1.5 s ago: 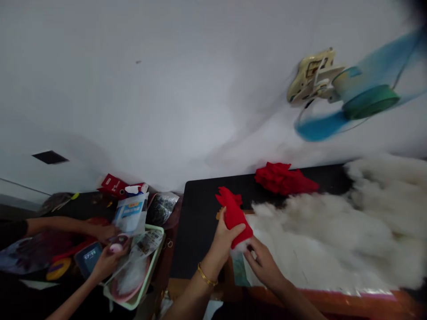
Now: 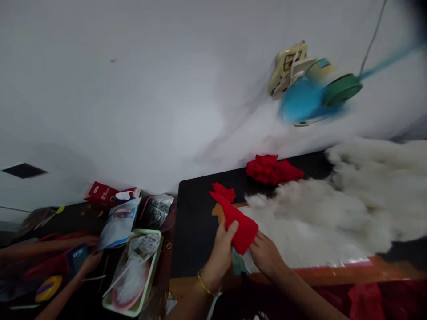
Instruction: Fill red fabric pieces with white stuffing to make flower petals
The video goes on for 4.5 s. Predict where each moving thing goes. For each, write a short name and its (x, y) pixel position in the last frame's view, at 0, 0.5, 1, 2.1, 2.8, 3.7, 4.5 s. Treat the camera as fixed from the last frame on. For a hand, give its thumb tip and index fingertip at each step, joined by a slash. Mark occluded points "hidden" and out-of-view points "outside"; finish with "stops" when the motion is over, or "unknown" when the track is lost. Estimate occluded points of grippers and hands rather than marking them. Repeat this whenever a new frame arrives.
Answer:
red fabric cone with white stuffing: (240, 226) (235, 225) (234, 231) (231, 227) (235, 227) (233, 225) (233, 216)
left hand: (239, 221)/(237, 216) (229, 220)/(230, 211) (226, 222)/(233, 215) (222, 215)/(231, 213) (233, 218)/(235, 214) (226, 214)/(231, 211) (226, 211)/(228, 205)
right hand: (247, 242)/(236, 238) (247, 243)/(232, 235) (239, 245)/(227, 235) (238, 241)/(227, 225) (242, 239)/(234, 232) (238, 246)/(228, 239) (246, 242)/(234, 235)

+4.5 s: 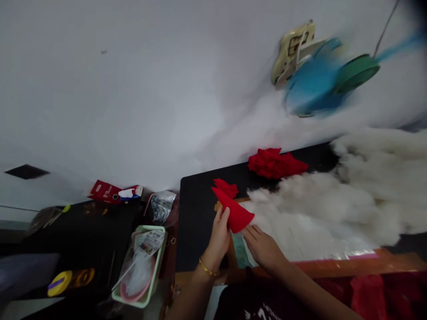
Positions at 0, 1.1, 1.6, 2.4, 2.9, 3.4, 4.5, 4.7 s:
red fabric cone with white stuffing: (236, 212) (224, 214) (239, 220) (227, 223) (226, 225) hidden (243, 215) (243, 217)
left hand: (228, 207)/(230, 202) (228, 207)/(226, 203) (241, 215)/(240, 215) (223, 217)/(228, 216) (232, 224)/(233, 222) unknown
right hand: (249, 238)/(237, 231) (256, 233)/(253, 225) unknown

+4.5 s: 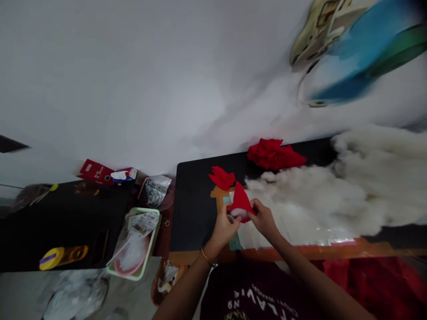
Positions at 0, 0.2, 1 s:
red fabric cone with white stuffing: (240, 203) (240, 205) (231, 206)
left hand: (236, 217)/(233, 206) (234, 215)/(233, 211) (229, 196)/(230, 196)
right hand: (249, 213)/(252, 211) (250, 215)/(252, 213) (246, 214)/(245, 207)

